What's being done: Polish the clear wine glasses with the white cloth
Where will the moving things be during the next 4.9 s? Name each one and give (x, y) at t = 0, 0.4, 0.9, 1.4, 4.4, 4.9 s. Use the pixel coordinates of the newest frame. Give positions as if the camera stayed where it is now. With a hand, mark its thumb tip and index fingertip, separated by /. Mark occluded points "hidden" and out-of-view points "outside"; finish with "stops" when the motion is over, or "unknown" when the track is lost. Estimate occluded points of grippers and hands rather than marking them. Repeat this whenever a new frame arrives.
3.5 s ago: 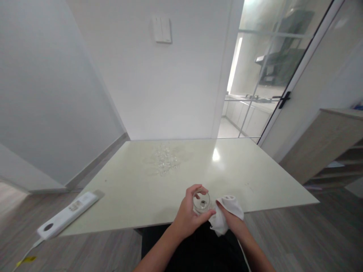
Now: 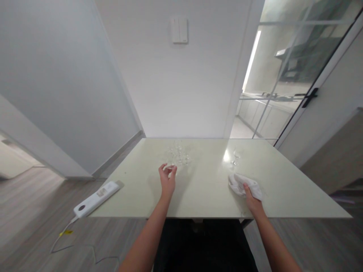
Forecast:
white cloth: (245, 187) (222, 196) (221, 204) (232, 205) hidden (227, 213)
clear wine glass: (168, 168) (210, 196) (214, 203) (217, 202) (219, 204) (216, 203)
left hand: (176, 168)/(169, 164) (208, 204)/(208, 194) (212, 212)/(210, 203) (212, 212)/(213, 195) (220, 222)/(215, 203) (213, 215)/(210, 204)
right hand: (245, 184)/(244, 181) (217, 221)/(216, 188) (217, 209)/(217, 190) (240, 187)/(230, 187) unknown

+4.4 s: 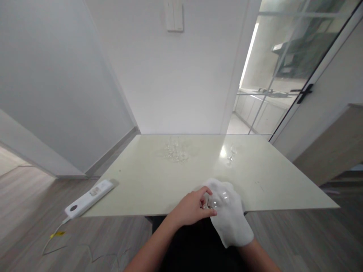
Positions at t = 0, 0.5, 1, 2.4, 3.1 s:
white cloth: hidden (224, 209) (223, 209) (217, 211) (226, 212)
left hand: (217, 217)/(213, 199) (210, 211)/(208, 200) (211, 209)/(210, 199) (206, 209)/(208, 200) (214, 220)/(209, 207)

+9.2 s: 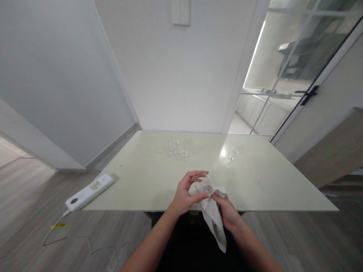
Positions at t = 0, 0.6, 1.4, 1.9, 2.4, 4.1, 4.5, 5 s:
white cloth: (214, 215) (220, 210) (228, 202) (237, 193) (239, 173) (254, 192) (258, 185) (210, 179)
clear wine glass: (205, 187) (211, 191) (216, 191) (238, 178) (242, 160) (238, 159) stops
clear wine glass: (185, 153) (185, 153) (185, 153) (185, 153) (185, 153) (184, 152) (184, 157) (207, 182)
left hand: (209, 196)/(202, 173) (216, 207)/(213, 180) (221, 200)/(220, 179) (221, 201)/(218, 176) (210, 201)/(206, 183) (188, 153)/(181, 152) (189, 156)/(183, 155) (211, 187)/(208, 184)
right hand: (212, 193)/(207, 191) (213, 197)/(211, 191) (216, 207)/(226, 208) (230, 178)/(236, 175) (234, 158)/(241, 159) (272, 186)/(261, 182) (282, 183)/(269, 173) (213, 187)/(208, 178)

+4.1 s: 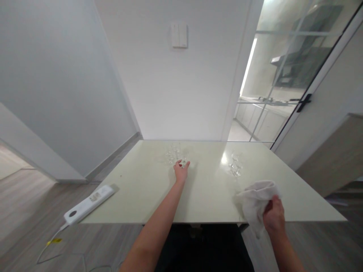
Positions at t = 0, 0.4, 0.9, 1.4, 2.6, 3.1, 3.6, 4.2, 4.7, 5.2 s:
white cloth: (256, 202) (260, 194) (210, 189) (230, 202) (224, 203) (225, 204) (223, 212) (220, 221) (213, 214) (225, 210)
clear wine glass: (184, 162) (184, 167) (206, 192) (214, 192) (219, 192) (222, 197) (215, 201) (214, 205) (212, 200) (219, 201)
left hand: (188, 162)/(182, 161) (190, 165)/(184, 164) (212, 197)/(209, 194) (215, 203)/(210, 192) (215, 199)/(213, 194) (224, 209)/(221, 202) (215, 211)/(213, 199) (211, 211)/(212, 209) (206, 192)/(204, 196) (210, 191)/(209, 202)
right hand: (274, 195)/(263, 191) (283, 191)/(271, 181) (213, 198)/(208, 187) (238, 185)/(225, 186) (228, 191)/(223, 188) (230, 192)/(223, 193) (221, 200)/(218, 191) (218, 198)/(216, 196) (217, 212)/(217, 194) (224, 207)/(225, 194)

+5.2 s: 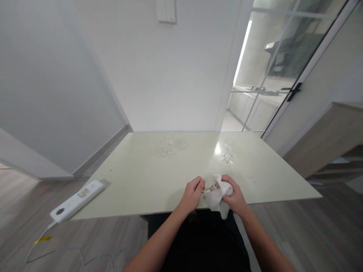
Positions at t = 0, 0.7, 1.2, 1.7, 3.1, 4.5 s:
white cloth: (219, 196) (217, 208) (216, 204) (219, 194) (223, 211) (215, 189)
clear wine glass: (213, 189) (210, 197) (208, 191) (208, 187) (213, 197) (214, 190)
left hand: (204, 180)/(204, 190) (207, 201)/(203, 205) (199, 188)/(197, 194) (196, 178)/(196, 186) (197, 179)/(196, 189) (203, 187)/(204, 192)
right hand: (218, 194)/(218, 181) (215, 187)/(213, 183) (213, 190)/(212, 184) (229, 179)/(221, 178) (212, 201)/(211, 201) (208, 189)/(207, 184)

